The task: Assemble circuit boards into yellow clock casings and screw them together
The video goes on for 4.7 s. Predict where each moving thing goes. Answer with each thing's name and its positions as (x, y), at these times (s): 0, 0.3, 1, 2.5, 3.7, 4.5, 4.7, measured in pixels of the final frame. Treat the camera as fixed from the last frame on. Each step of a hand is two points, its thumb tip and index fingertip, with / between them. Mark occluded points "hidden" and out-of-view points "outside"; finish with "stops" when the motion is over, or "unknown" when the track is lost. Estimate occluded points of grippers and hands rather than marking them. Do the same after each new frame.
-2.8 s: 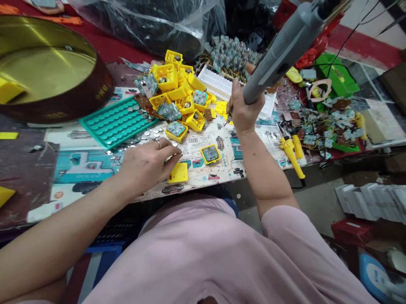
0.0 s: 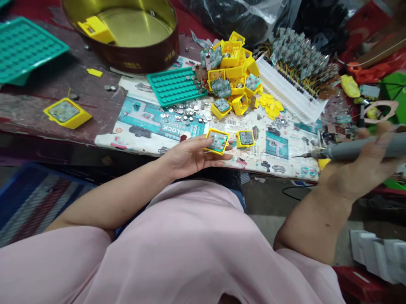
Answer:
yellow clock casing with circuit board: (217, 141) (220, 152) (205, 155) (210, 150) (199, 151) (168, 153) (169, 155)
left hand: (216, 138)/(224, 142) (227, 155)/(227, 137) (207, 152)/(212, 141) (204, 159)/(213, 130) (208, 163)/(210, 138) (190, 173)/(183, 125) (191, 179)/(177, 137)

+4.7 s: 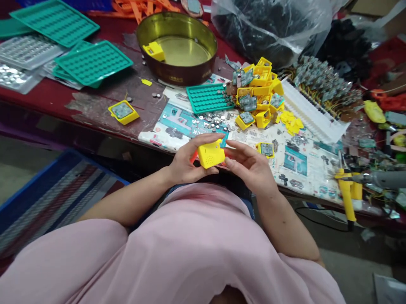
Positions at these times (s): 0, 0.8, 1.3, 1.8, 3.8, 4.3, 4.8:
yellow clock casing with circuit board: (211, 154) (213, 154) (196, 149) (149, 108) (141, 92) stops
yellow clock casing with battery slot: (154, 51) (154, 51) (154, 51) (154, 51) (258, 151) (254, 158) (252, 158)
left hand: (218, 179)/(219, 139) (212, 172)/(217, 142) (204, 168)/(210, 141) (166, 133)/(167, 110) unknown
right hand: (224, 162)/(225, 142) (227, 157)/(223, 141) (214, 151)/(206, 145) (172, 111)/(164, 111) (273, 149)/(258, 149) (250, 170)/(270, 149) (249, 169)/(271, 151)

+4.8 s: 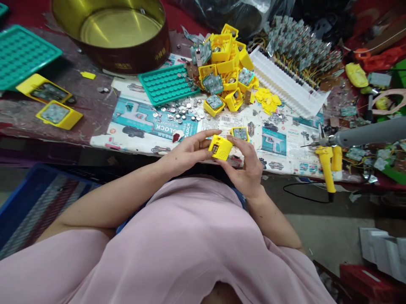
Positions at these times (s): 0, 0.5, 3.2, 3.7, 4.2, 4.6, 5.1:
grey electric screwdriver: (369, 134) (369, 134) hidden hidden (375, 124) (336, 122) (330, 121)
yellow clock casing with battery slot: (220, 148) (217, 150) (210, 146) (210, 149) (211, 146) (216, 147) (218, 148)
left hand: (219, 155)/(224, 132) (219, 154)/(220, 133) (212, 156)/(213, 131) (204, 153)/(221, 131) (211, 159)/(216, 132) (218, 153)/(218, 139) (217, 154)/(217, 142)
right hand: (219, 160)/(232, 138) (216, 163)/(225, 143) unknown

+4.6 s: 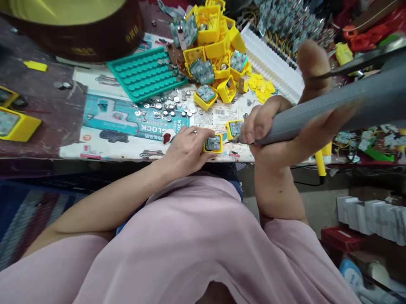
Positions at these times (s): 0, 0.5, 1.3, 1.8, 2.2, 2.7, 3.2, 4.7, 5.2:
grey electric screwdriver: (333, 110) (324, 108) (342, 107) (338, 115) (352, 132) stops
small grey-green circuit board: (213, 144) (215, 145) hidden hidden hidden hidden (209, 148) (206, 145) (197, 132)
left hand: (215, 151)/(214, 135) (215, 151)/(213, 139) (218, 148)/(217, 138) (216, 140)/(219, 134) (207, 148)/(216, 139) (214, 152)/(216, 146) (205, 150)/(206, 143) (207, 151)/(209, 142) (202, 145)/(200, 110)
right hand: (327, 106)/(297, 51) (239, 106)/(226, 71) unknown

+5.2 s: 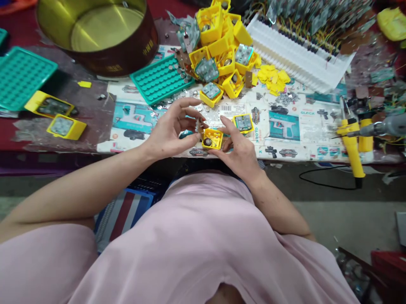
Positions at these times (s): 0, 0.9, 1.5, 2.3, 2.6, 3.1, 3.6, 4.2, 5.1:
yellow clock casing with battery slot: (213, 139) (213, 139) (209, 144) (214, 142) (214, 143) (215, 146) (214, 148) (214, 146) (213, 144)
small grey-green circuit board: (198, 127) (204, 116) (202, 127) (201, 144) hidden hidden hidden hidden hidden
small round metal buzzer: (208, 141) (209, 143) (211, 147) (217, 141) (218, 140) hidden hidden hidden (227, 131)
left hand: (203, 139)/(201, 106) (209, 126)/(209, 100) (211, 131)/(206, 128) (212, 151)/(218, 119) (213, 151)/(218, 116) (220, 155)/(218, 117) (219, 155)/(217, 121) (219, 155)/(216, 118) (217, 154)/(214, 116)
right hand: (208, 150)/(217, 118) (212, 149)/(217, 116) (206, 151)/(207, 118) (221, 143)/(217, 127) (231, 137)/(222, 123) (224, 143)/(221, 141) (224, 144)/(219, 140) (222, 142)/(219, 144) (230, 134)/(225, 126)

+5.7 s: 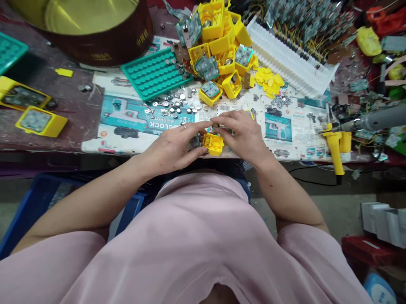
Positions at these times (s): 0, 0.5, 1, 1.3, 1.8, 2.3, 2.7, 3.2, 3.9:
yellow clock casing with battery slot: (213, 144) (212, 144) (212, 147) (213, 145) (217, 115) (218, 116) (221, 121) (225, 127) (222, 131)
small grey-green circuit board: (195, 141) (194, 137) (202, 134) (216, 132) hidden hidden hidden hidden hidden
left hand: (204, 148)/(210, 124) (203, 149)/(203, 112) (209, 144)/(209, 98) (208, 157)/(211, 119) (216, 96)/(217, 126) (211, 94)/(220, 126) (215, 96)/(223, 128) (226, 112)/(223, 136) (217, 113)/(219, 132)
right hand: (217, 127)/(210, 119) (211, 157)/(214, 134) (208, 136)/(205, 134) (215, 134)/(209, 128) (230, 122)/(227, 110) (230, 120)/(223, 107) (232, 123)/(225, 110) (235, 130)/(230, 115) (233, 134)/(228, 121)

